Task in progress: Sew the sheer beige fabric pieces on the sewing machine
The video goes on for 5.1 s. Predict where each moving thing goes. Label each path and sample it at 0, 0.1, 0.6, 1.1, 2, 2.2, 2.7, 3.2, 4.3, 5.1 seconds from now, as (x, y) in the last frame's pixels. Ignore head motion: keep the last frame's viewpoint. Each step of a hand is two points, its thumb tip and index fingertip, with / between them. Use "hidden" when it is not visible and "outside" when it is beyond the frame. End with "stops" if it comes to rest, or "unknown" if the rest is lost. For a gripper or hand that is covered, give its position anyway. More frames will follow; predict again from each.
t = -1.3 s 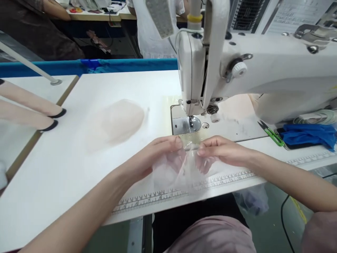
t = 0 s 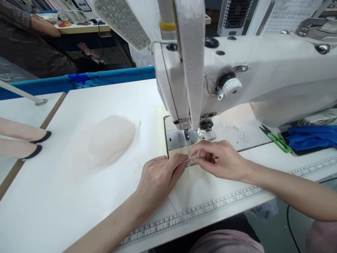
sheer beige fabric piece: (190, 179) (190, 179) (187, 186) (187, 193) (194, 166) (194, 165) (194, 162) (194, 159) (191, 150) (192, 155)
left hand: (186, 161)/(185, 162) (186, 161)/(186, 162) (188, 162)/(190, 155) (188, 171)/(189, 175) (187, 158)/(193, 149) (187, 158)/(191, 146) (187, 155)/(191, 144) (186, 154)/(190, 143) (184, 149)/(188, 154) (184, 166)/(194, 158)
right hand: (196, 159)/(191, 158) (196, 160)/(191, 158) (198, 166)/(192, 167) (195, 172)/(193, 175) (197, 149)/(194, 144) (196, 147)/(195, 141) (197, 145)/(194, 139) (196, 143)/(194, 136) (203, 144)/(197, 145) (201, 156)/(200, 161)

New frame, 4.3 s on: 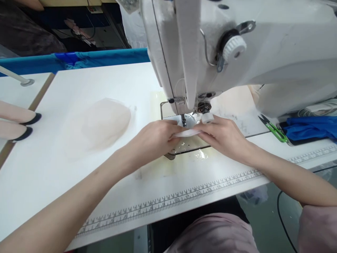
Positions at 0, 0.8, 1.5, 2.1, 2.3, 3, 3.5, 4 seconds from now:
left hand: (180, 134)/(184, 141) (180, 152)/(191, 144) (181, 139)/(188, 130) (181, 133)/(185, 130) (179, 127)/(186, 131) (180, 145)/(189, 138) (179, 139)/(188, 132) (178, 137)/(186, 132)
right hand: (200, 130)/(193, 132) (198, 142)/(196, 147) (195, 130)/(193, 134) (195, 125)/(191, 128) (194, 122)/(192, 125) (197, 136)/(193, 142) (196, 130)/(190, 136) (193, 133)/(189, 133)

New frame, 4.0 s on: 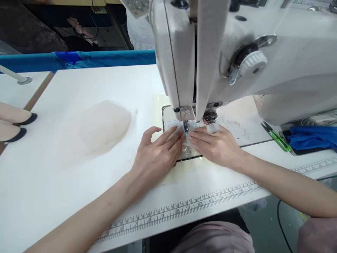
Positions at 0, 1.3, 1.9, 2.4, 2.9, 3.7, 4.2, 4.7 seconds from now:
left hand: (180, 144)/(188, 139) (180, 136)/(185, 130) (180, 144)/(182, 140) (186, 149)/(190, 139) (190, 154)/(191, 138) (190, 158)/(192, 143) (188, 160)/(191, 148) (185, 158)/(190, 148)
right hand: (195, 140)/(191, 140) (195, 137)/(192, 136) (200, 143)/(190, 148) (196, 139)/(195, 137) (195, 139)/(193, 135) (198, 141)/(191, 140) (200, 148)/(193, 150) (197, 151)/(193, 152)

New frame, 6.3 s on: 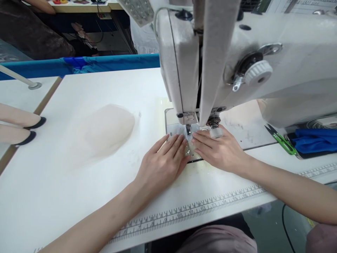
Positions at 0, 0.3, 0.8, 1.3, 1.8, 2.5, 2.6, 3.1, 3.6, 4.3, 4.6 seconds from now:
sheer beige fabric piece: (190, 139) (189, 136) (189, 134) (180, 152) (190, 151) (188, 161) (188, 161) (186, 181) (186, 182) (195, 169) (199, 174)
left hand: (189, 155)/(188, 142) (188, 152)/(188, 138) (189, 148)/(185, 131) (203, 203)/(202, 192) (183, 151)/(171, 142) (179, 147)/(176, 151) (183, 149)/(180, 148) (194, 163)/(191, 167) (194, 160)/(193, 160) (190, 157)/(188, 146) (202, 169)/(188, 152)
right hand: (196, 147)/(193, 141) (196, 144)/(196, 140) (197, 142)/(199, 139) (197, 164)/(184, 165) (218, 139)/(206, 147) (205, 149)/(202, 152) (203, 148)/(201, 151) (203, 155)/(202, 156) (200, 156)/(195, 149) (202, 159)/(187, 143) (194, 156)/(195, 158)

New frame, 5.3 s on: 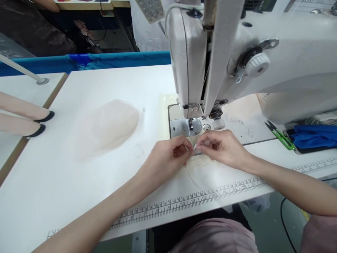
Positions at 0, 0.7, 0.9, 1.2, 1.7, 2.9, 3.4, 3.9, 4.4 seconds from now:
sheer beige fabric piece: (199, 166) (197, 166) (197, 167) (198, 167) (196, 168) (204, 171) (204, 160) (200, 150) (198, 144)
left hand: (192, 151)/(192, 153) (189, 148)/(190, 152) (190, 149)/(190, 151) (191, 149)/(191, 151) (192, 148)/(189, 152) (199, 157)/(199, 164) (192, 152)/(198, 149) (191, 148)/(199, 142) (189, 146)/(197, 137)
right hand: (197, 149)/(197, 149) (201, 150)/(197, 145) (201, 151)/(196, 146) (202, 151)/(194, 146) (202, 149)/(198, 147) (201, 152)/(203, 159) (197, 138)/(197, 141) (203, 137)/(196, 135) (201, 136)/(196, 133)

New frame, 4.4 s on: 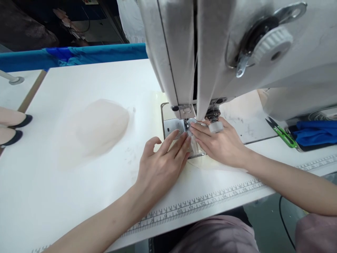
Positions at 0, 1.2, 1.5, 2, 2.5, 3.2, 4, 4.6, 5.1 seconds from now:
sheer beige fabric piece: (195, 146) (193, 139) (193, 139) (194, 144) (195, 140) (193, 141) (193, 144) (192, 141) (190, 138)
left hand: (185, 150)/(193, 139) (186, 147)/(190, 137) (187, 146)/(187, 136) (187, 149)/(191, 145) (184, 134)/(193, 135) (187, 142)/(189, 149) (184, 153)/(194, 142) (184, 151)/(194, 140) (185, 147)/(191, 136)
right hand: (198, 137)/(193, 134) (202, 135)/(197, 136) (203, 132)/(198, 135) (206, 149)/(208, 154) (203, 133)/(198, 134) (199, 136)/(196, 139) (202, 142)/(196, 140) (203, 141)/(198, 139) (197, 142)/(197, 137)

